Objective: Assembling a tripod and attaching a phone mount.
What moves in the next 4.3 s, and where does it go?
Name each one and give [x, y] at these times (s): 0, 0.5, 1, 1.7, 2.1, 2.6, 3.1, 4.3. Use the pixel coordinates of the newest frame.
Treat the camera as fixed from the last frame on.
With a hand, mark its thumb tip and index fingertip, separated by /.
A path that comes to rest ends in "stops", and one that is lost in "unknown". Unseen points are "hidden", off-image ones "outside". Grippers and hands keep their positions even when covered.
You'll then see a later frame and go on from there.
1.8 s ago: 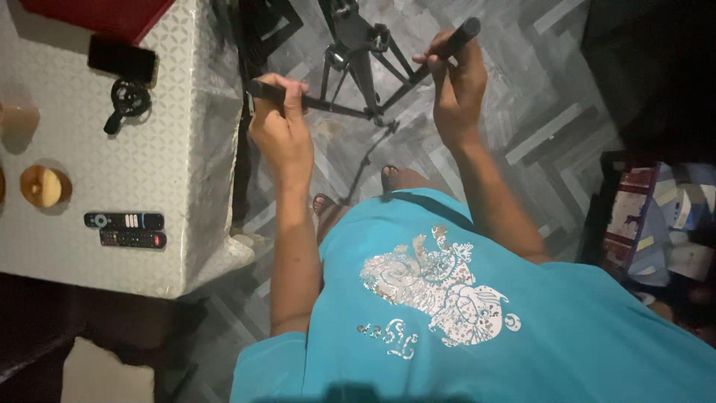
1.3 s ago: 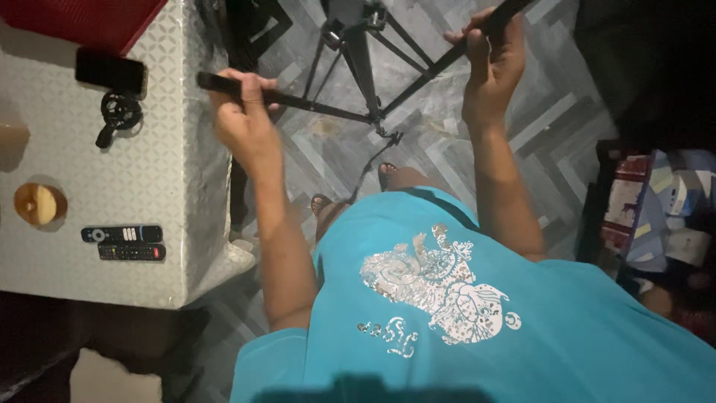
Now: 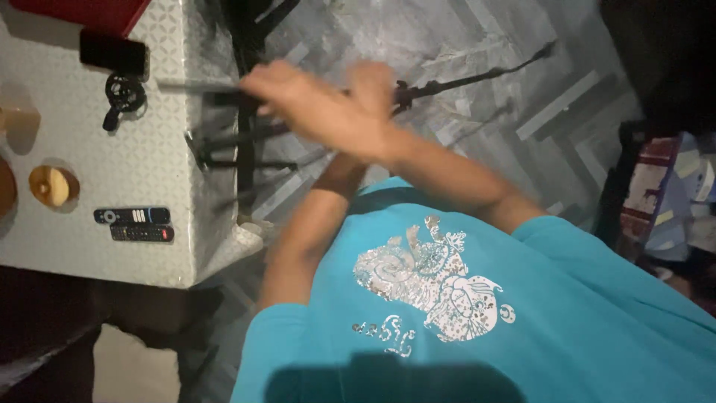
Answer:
black tripod stand: [352, 103] [396, 62] [396, 67] [377, 99] [371, 89] [369, 92] [351, 111] [350, 101]
black phone mount clamp: [544, 52] hidden hidden [309, 35] outside [250, 14] [184, 36] [220, 53]
left hand: [412, 104]/[401, 79] [342, 112]/[328, 108] [351, 117]/[345, 96] [391, 36]/[385, 30] [369, 25]/[370, 9] [303, 51]/[282, 23] [222, 62]/[148, 47] [231, 79]/[167, 43]
right hand: [267, 106]/[244, 81] [355, 57]/[344, 46] unknown

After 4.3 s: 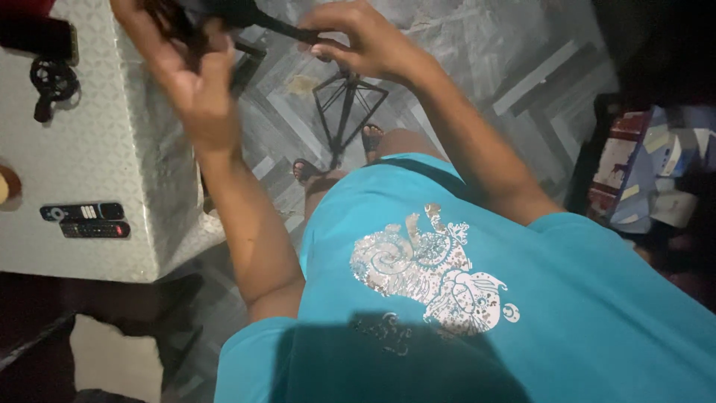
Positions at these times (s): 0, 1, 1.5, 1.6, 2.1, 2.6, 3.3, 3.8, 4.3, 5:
black tripod stand: [349, 78] [347, 83] [355, 76] [360, 90] [352, 84] [353, 79] [353, 92] stops
black phone mount clamp: [201, 11] hidden hidden [268, 3] outside outside [277, 5] [276, 15] [257, 6] [259, 22]
left hand: [216, 45]/outside [342, 25]/[342, 29] [350, 28]/[347, 22] [349, 36]/[346, 30] [301, 51]/outside [275, 35]/outside [301, 50]/outside [323, 50]/outside outside [240, 26]/outside
right hand: [312, 53]/[304, 37] [324, 52]/[326, 49] [335, 48]/[328, 42] [335, 52]/[327, 49] [330, 66]/[326, 46] [328, 50]/[328, 61] [325, 41]/[324, 23] [320, 41]/[325, 33] [307, 47]/[307, 33] [317, 47]/[319, 44]

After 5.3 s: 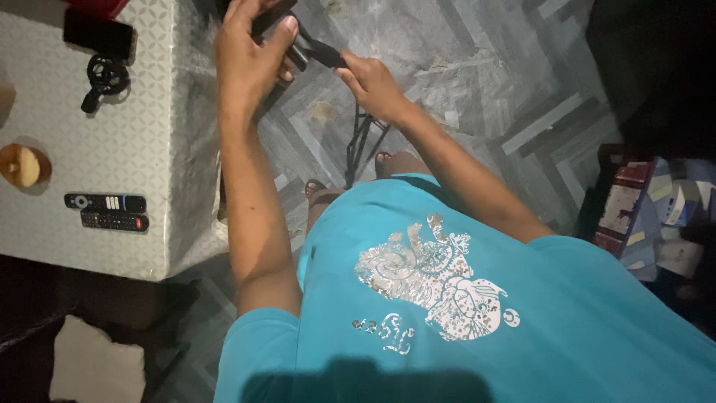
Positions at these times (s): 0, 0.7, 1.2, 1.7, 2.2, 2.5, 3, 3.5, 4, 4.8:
black tripod stand: [368, 112] [367, 110] [360, 110] [361, 109] [358, 107] [356, 105] [359, 103] [364, 90] [361, 108] [360, 99]
black phone mount clamp: [291, 43] [285, 37] [295, 60] [292, 59] [289, 69] [289, 66] [291, 62] [295, 42] [272, 56] [281, 25]
left hand: [293, 23]/[280, 1] [291, 45]/[273, 19] [256, 37]/[254, 17] [276, 57]/[268, 46] [282, 69]/[266, 72] [285, 49]/[262, 8] [305, 92]/[285, 32] [294, 33]/[268, 36] [251, 25]/[245, 48] [267, 33]/[259, 3]
right hand: [336, 70]/[338, 68] [332, 76]/[337, 72] [333, 83]/[341, 81] [334, 83]/[340, 82] [328, 87]/[333, 79] [328, 83]/[333, 78] [325, 78]/[322, 61] [334, 64]/[328, 53] [314, 72]/[308, 57] [323, 59]/[318, 45]

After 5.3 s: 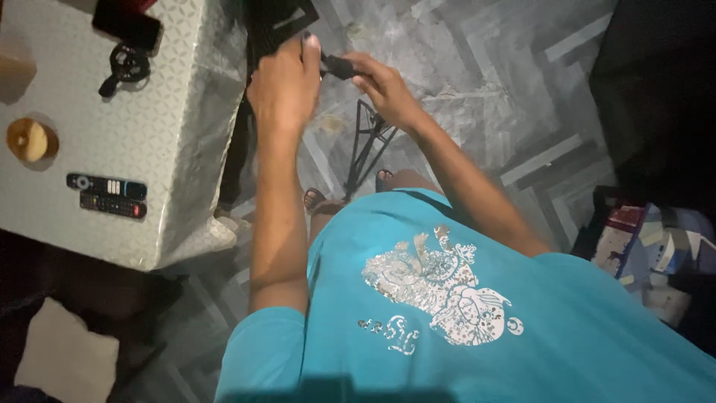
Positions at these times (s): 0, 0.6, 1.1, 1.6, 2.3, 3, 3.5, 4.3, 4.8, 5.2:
black tripod stand: [376, 121] [371, 119] [372, 117] [369, 109] [365, 102] [365, 102] [365, 102] [365, 102] [365, 102] [442, 71]
black phone mount clamp: [308, 54] [313, 60] [350, 103] [381, 140] [381, 140] [381, 140] [381, 140] [406, 145] [371, 105] [215, 20]
left hand: [312, 44]/[304, 44] [310, 33]/[286, 23] [322, 72]/[323, 50] [325, 94]/[326, 75] [313, 120]/[303, 94] [375, 180]/[373, 168] [381, 179]/[385, 168] [400, 153]/[398, 142] [355, 141]/[343, 121] [216, 56]/[186, 37]
right hand: [351, 80]/[344, 55] [352, 81]/[338, 51] [351, 73]/[346, 61] [347, 64]/[344, 56] [345, 91]/[360, 47] [435, 179]/[445, 162] [444, 218]/[447, 205] [438, 203]/[439, 190] [470, 158]/[469, 142] [465, 87]/[482, 62]

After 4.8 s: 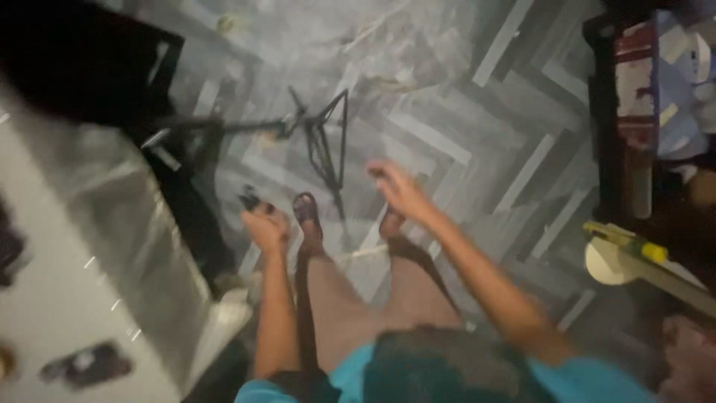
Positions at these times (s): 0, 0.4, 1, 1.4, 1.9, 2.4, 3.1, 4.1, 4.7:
black tripod stand: [291, 123] [304, 102] [311, 98] [295, 120] [300, 132] [307, 145] [308, 156] [278, 134] [307, 137]
black phone mount clamp: [253, 201] [54, 294] [17, 340] outside stops
left hand: [279, 214]/[258, 203] [115, 251]/[87, 255] [119, 255]/[72, 266] [312, 140]/[276, 107] [323, 128]/[310, 115] [333, 133]/[320, 125] [340, 148]/[323, 141] [306, 129]/[293, 139] [321, 146]/[314, 131]
right hand: [378, 186]/[369, 167] [333, 111]/[331, 75] [339, 95]/[337, 93] [287, 110]/[281, 99] [282, 93]/[279, 98] [359, 11]/[346, 40] [331, 67]/[303, 67] [282, 97]/[272, 85] [325, 113]/[322, 115]

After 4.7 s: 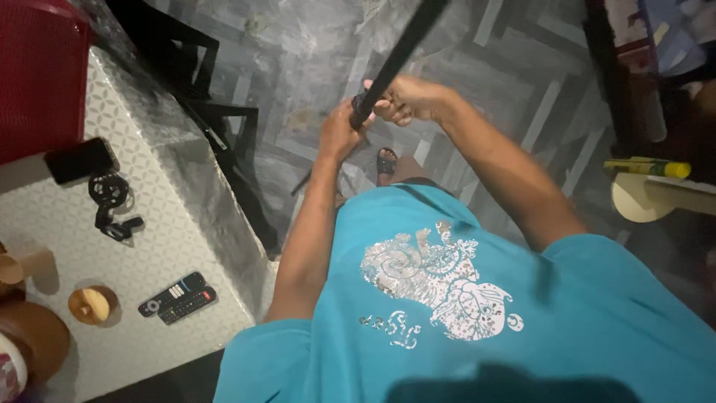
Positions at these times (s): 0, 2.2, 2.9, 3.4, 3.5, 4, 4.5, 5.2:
black tripod stand: [361, 110] [363, 96] [342, 105] [336, 74] [346, 59] [405, 46] [388, 118] [365, 121]
left hand: [373, 117]/[366, 107] [315, 65]/[315, 90] [289, 109]/[303, 131] [310, 131]/[323, 149] [335, 139]/[343, 154] [201, 4]/outside outside [209, 7]/[246, 24]

